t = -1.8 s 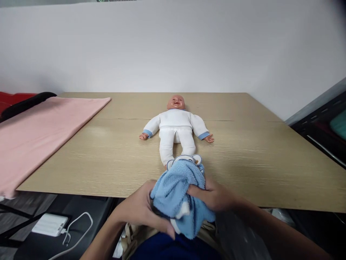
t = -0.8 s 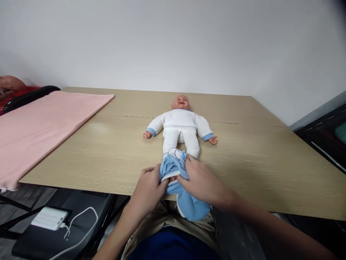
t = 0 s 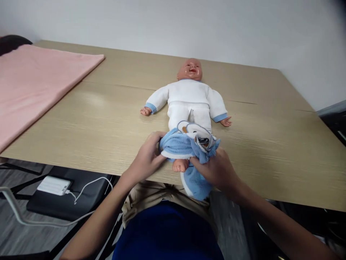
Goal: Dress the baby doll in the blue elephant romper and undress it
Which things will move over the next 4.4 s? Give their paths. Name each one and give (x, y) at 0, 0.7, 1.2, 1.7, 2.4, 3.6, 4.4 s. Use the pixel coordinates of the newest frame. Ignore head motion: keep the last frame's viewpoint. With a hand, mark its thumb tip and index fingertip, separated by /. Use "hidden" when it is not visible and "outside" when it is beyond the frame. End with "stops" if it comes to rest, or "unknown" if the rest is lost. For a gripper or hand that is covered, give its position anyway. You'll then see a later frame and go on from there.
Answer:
blue elephant romper: (189, 148) (190, 142) (207, 161) (212, 156) (206, 159) (215, 155) (213, 158)
left hand: (171, 148)/(170, 139) (174, 136)/(168, 129) (204, 148)/(200, 134) (205, 148)/(212, 140) (197, 164)/(210, 146) (206, 154)/(206, 148) (198, 158)/(210, 146)
right hand: (190, 154)/(185, 149) (195, 142)/(193, 131) (212, 151)/(203, 139) (232, 145)/(213, 144) (228, 149)/(211, 138) (212, 165)/(215, 166) (214, 164)/(214, 160)

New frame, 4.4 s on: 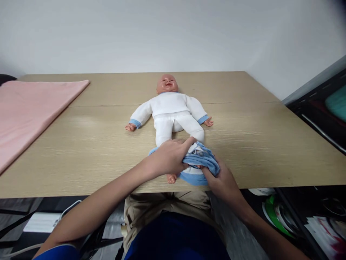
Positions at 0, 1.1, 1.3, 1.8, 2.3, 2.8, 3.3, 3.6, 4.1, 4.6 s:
blue elephant romper: (199, 159) (190, 148) (189, 146) (180, 142) (178, 134) (175, 127) (175, 124) (176, 126) stops
left hand: (185, 161)/(194, 148) (182, 154)/(182, 150) (187, 154)/(184, 147) (172, 149)/(165, 140) (160, 123)/(157, 128) (160, 114)/(155, 117) (161, 107)/(157, 113) (157, 120)/(156, 122) (156, 110)/(157, 115) (159, 106)/(158, 112)
right hand: (201, 164)/(201, 160) (202, 158)/(199, 150) (202, 151)/(199, 146) (198, 136)/(196, 136) (188, 117)/(191, 122) (182, 108)/(186, 113) (182, 100)/(185, 106) (192, 116)/(193, 121) (193, 111)/(191, 115) (187, 107)/(186, 106)

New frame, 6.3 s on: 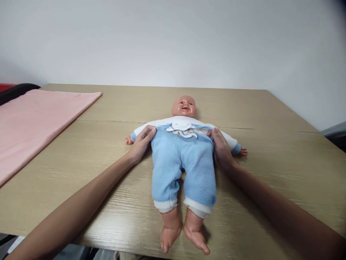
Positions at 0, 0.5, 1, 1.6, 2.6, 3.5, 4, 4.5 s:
blue elephant romper: (183, 159) (183, 158) (182, 157) (178, 159) (178, 158) (183, 165) (186, 166) (191, 167)
baby doll: (183, 146) (182, 146) (186, 146) (182, 150) (180, 150) (182, 153) (185, 154) (189, 154)
left hand: (156, 129)/(155, 135) (156, 128)/(158, 129) (155, 129)/(155, 130) (145, 136)/(143, 136) (151, 119)/(151, 125) (162, 117)/(159, 121) (165, 118)/(165, 120) (171, 118)/(173, 123)
right hand: (212, 128)/(208, 136) (205, 130)/(206, 128) (147, 127)/(147, 125) (165, 126)/(157, 122) (160, 126)/(155, 126) (163, 122)/(164, 123) (167, 121)/(170, 122) (178, 121)/(181, 123)

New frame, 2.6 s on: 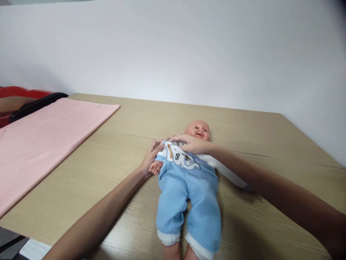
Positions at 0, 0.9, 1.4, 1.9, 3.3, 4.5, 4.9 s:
blue elephant romper: (188, 185) (191, 190) (193, 191) (199, 193) stops
baby doll: (189, 173) (191, 176) (193, 177) (198, 178) (196, 177) (199, 179) (199, 177)
left hand: (165, 143)/(163, 146) (175, 141)/(171, 142) (177, 140)/(176, 140) (183, 141)/(184, 144) (225, 167)/(221, 158) (228, 157)/(223, 156) (218, 148)/(217, 148)
right hand: (173, 150)/(168, 148) (175, 144)/(176, 145) (179, 144)/(181, 143) (189, 145)/(192, 145) (247, 189)/(248, 173) (233, 162)/(232, 166) (219, 147)/(218, 146)

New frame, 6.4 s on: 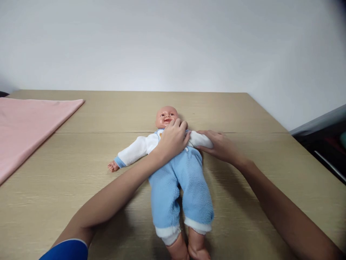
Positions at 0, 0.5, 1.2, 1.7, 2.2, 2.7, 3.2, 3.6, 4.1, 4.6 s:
blue elephant romper: (179, 175) (178, 172) (180, 169) (178, 168) (178, 166) (175, 170) (178, 173) (178, 173) (183, 175) (172, 169)
baby doll: (176, 162) (176, 159) (176, 157) (175, 157) (175, 155) (174, 157) (174, 156) (176, 155) (180, 157) (165, 149)
left hand: (189, 132)/(187, 131) (158, 143)/(156, 146) (155, 152)/(150, 154) (155, 155)/(150, 151) (180, 258)/(161, 208) (144, 241)/(150, 224) (141, 242)/(143, 225) (179, 169)/(177, 155) (213, 121)/(210, 108) (149, 90)/(153, 83)
right hand: (196, 146)/(196, 134) (195, 150)/(196, 151) (195, 145)/(195, 148) (198, 161)/(196, 152) (198, 239)/(194, 208) (204, 236)/(194, 219) (225, 190)/(231, 168) (209, 148)/(210, 137) (222, 120)/(220, 103) (184, 156)/(183, 146)

